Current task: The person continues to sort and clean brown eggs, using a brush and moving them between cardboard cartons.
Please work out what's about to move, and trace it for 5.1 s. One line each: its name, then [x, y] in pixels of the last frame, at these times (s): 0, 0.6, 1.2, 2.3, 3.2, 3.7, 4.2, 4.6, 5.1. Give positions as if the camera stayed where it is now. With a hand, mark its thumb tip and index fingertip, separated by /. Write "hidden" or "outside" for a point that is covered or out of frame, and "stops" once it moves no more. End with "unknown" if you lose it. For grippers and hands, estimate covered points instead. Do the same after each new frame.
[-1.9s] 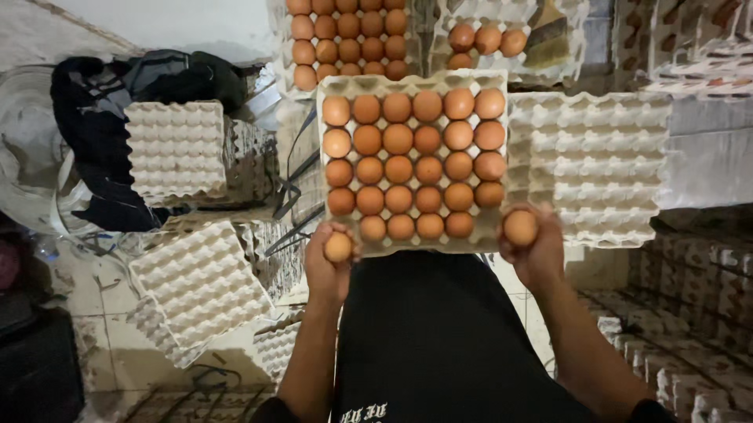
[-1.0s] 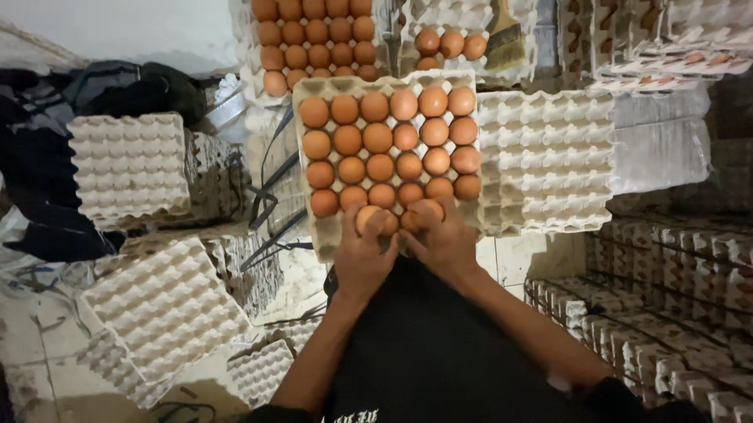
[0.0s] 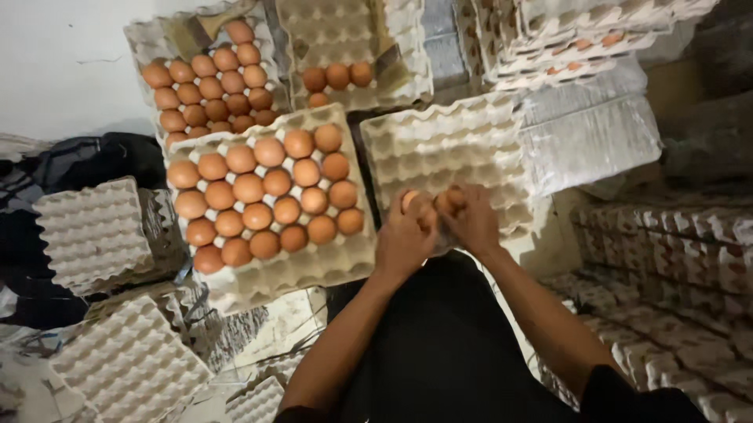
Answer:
brown egg: [412, 202] [411, 181] [410, 162] stops
brown egg: [454, 196] hidden hidden [464, 175] stops
brown egg: [346, 243] [423, 212] hidden [421, 208] stops
brown egg: [208, 258] [208, 258] [208, 258] [206, 260] [204, 254] [249, 243] [410, 221] [405, 222] hidden
brown egg: [265, 244] [265, 244] [265, 244] [265, 244] [237, 250] [293, 250] [425, 233] stops
brown egg: [293, 237] [293, 237] [293, 237] [293, 237] [255, 245] [422, 226] [456, 226] stops
brown egg: hidden hidden hidden hidden hidden [448, 212] [474, 222] [474, 203] [469, 199]
left hand: [433, 231]/[431, 203] [428, 190]/[416, 182] [427, 175]/[433, 166] [212, 291]/[194, 261] [239, 259]/[199, 245] [266, 265]/[234, 237] [437, 242]/[426, 212] [425, 239]/[423, 218] [426, 217]/[418, 209]
right hand: [441, 219]/[462, 199] [454, 187]/[454, 164] [458, 188]/[460, 172] [308, 270]/[285, 242] [245, 262]/[249, 239] [429, 235]/[455, 206] [457, 242]/[475, 215] [463, 220]/[480, 195] [478, 229]/[473, 212]

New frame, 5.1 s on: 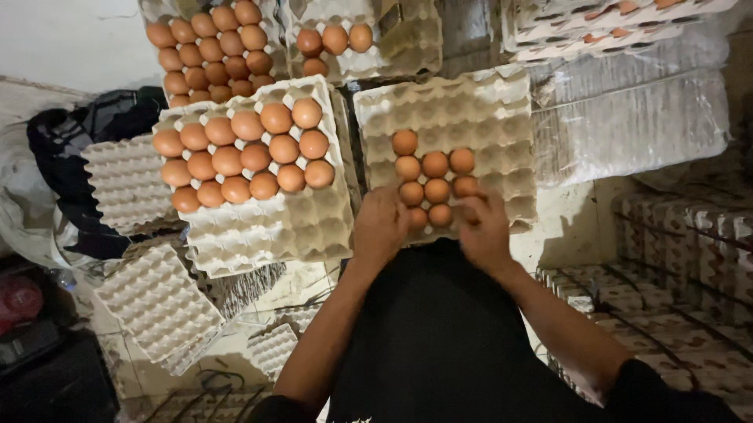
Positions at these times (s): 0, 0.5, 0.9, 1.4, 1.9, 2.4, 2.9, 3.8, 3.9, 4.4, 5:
left hand: [405, 206]/[399, 197] [398, 215]/[400, 204] [289, 193]/[286, 187] [168, 230]/[165, 208] [186, 224]/[168, 198] [225, 206]/[186, 184] [256, 205]/[205, 185] [392, 161]/[376, 137] [394, 162]/[379, 145] [380, 120]/[379, 86] [241, 189]/[229, 157]
right hand: [465, 223]/[460, 204] [448, 230]/[455, 221] [323, 205]/[305, 176] [281, 206]/[265, 189] [242, 193]/[252, 181] [240, 215]/[256, 176] [499, 202]/[531, 181] [498, 152]/[497, 126] [477, 135]/[481, 125] [469, 171]/[476, 164] [261, 179]/[259, 167]

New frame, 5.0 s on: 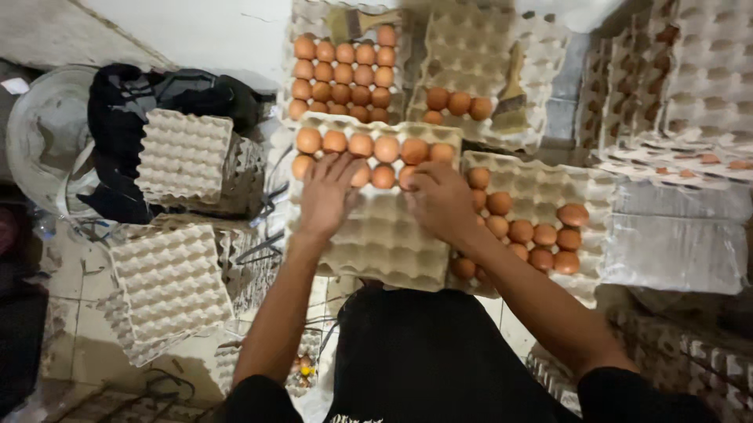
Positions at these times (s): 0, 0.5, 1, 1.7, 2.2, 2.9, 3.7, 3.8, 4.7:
left hand: [357, 199]/[361, 169] [280, 186]/[307, 189] [298, 189]/[293, 163] [338, 181]/[304, 151] [545, 221]/[536, 179] [533, 176]/[529, 155] [506, 199]/[512, 182] [506, 195]/[511, 178] [526, 177]/[529, 173]
right hand: [404, 198]/[408, 188] [441, 182]/[421, 172] [427, 197]/[441, 170] [475, 207]/[509, 178] [557, 226]/[576, 204] [629, 262]/[660, 251] [529, 194]/[536, 178] [517, 191]/[526, 185] [567, 191]/[582, 174]

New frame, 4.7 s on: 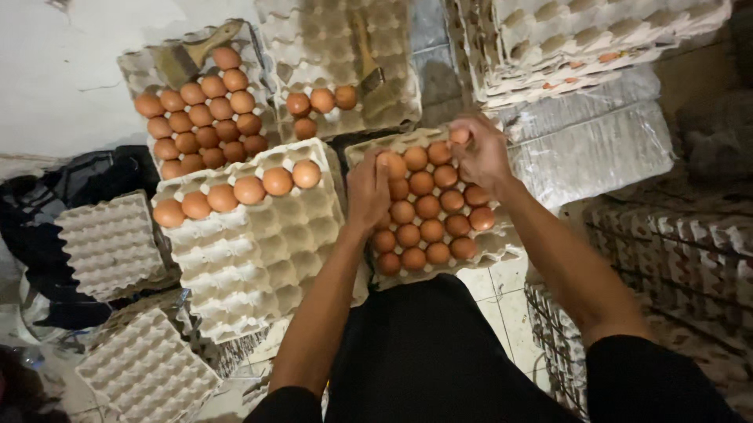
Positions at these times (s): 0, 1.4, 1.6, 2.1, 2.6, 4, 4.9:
left hand: [383, 163]/[391, 154] [423, 224]/[412, 211] [415, 224]/[410, 213] [413, 225]/[399, 214] [410, 226]/[398, 215] [161, 229]/[164, 204] [279, 198]/[237, 167]
right hand: [445, 151]/[450, 129] [500, 200]/[519, 182] [497, 192]/[512, 168] [483, 199]/[490, 178] [423, 226]/[421, 207] [223, 210]/[236, 203] [393, 200]/[410, 156]

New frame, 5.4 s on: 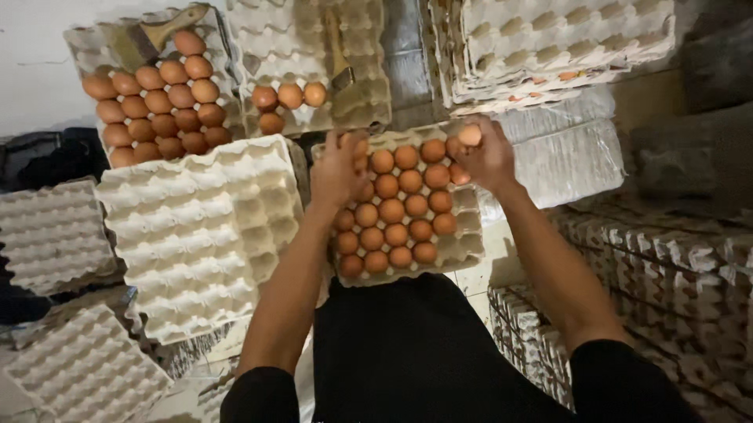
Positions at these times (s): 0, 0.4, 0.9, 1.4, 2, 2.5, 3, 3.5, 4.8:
cardboard egg tray: [206, 239] [206, 239] [206, 239] [206, 239] [206, 239] [220, 232] [295, 187] [539, 198] [539, 171]
left hand: [365, 180]/[364, 142] [370, 178]/[361, 163] [458, 255]/[453, 257] [485, 278]/[500, 261] [438, 266]/[433, 264] [171, 311]/[120, 312] [184, 345]/[167, 310] [313, 330]/[317, 307] [370, 311]/[363, 294]
right hand: [453, 156]/[468, 126] [470, 204]/[465, 181] [480, 228]/[484, 204] [495, 238]/[502, 224] [469, 234]/[483, 220] [337, 276]/[334, 268] [386, 249]/[386, 243] [539, 309]/[524, 284] [471, 172]/[478, 167]

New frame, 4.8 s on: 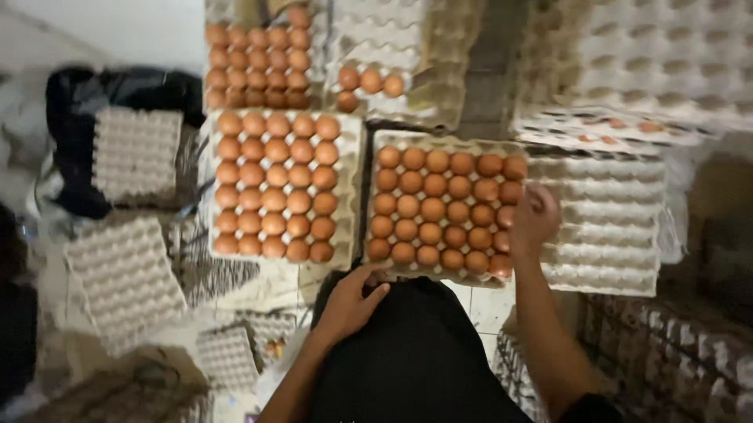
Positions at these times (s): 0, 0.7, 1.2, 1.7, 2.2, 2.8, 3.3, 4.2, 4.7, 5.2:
wooden-handled brush: hidden [425, 64] [256, 211] [231, 236] [227, 241] [260, 242] [305, 168] [333, 137] [335, 139] [364, 209]
left hand: [389, 288]/[387, 273] [236, 283]/[236, 274] [188, 219]/[194, 210] [178, 222]/[195, 212] [179, 221]/[196, 212] [184, 220]/[196, 212] [194, 219]/[206, 212] [181, 220]/[197, 214] [181, 222]/[199, 217] [179, 221]/[202, 218]
right hand: [523, 195]/[531, 193] [434, 66]/[438, 69] [234, 210]/[249, 214] [202, 235]/[200, 220] [210, 242]/[197, 230] [229, 178]/[232, 173] [265, 197]/[270, 183] [318, 140]/[315, 128] [302, 186]/[304, 173] [367, 225]/[374, 213]

